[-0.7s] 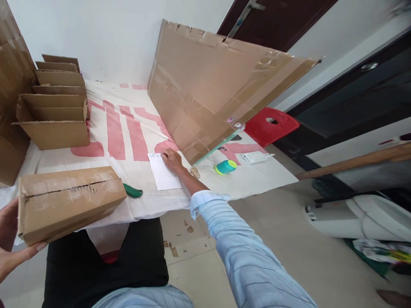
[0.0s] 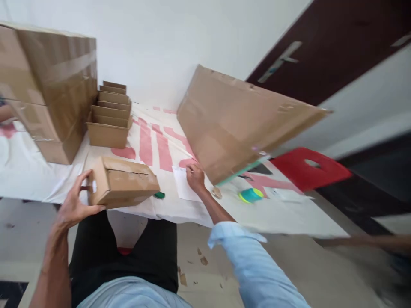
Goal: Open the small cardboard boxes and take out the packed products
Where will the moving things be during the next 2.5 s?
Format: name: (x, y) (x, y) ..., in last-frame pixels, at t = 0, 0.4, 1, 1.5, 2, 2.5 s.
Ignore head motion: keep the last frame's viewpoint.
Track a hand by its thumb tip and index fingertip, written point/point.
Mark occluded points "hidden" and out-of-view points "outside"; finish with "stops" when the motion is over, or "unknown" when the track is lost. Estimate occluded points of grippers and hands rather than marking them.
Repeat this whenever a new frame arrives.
small taped cardboard box: (123, 183) (122, 187) (111, 195) (118, 197) stops
left hand: (104, 204)/(92, 171) (113, 212)/(98, 176) (112, 213)/(99, 178) (120, 213)/(107, 176) (121, 214)/(110, 177) (123, 212)/(112, 177)
right hand: (186, 167)/(182, 168) (134, 164)/(127, 164) (107, 185)/(101, 193) (109, 186)/(107, 189) (111, 184)/(112, 187) (114, 183)/(112, 184)

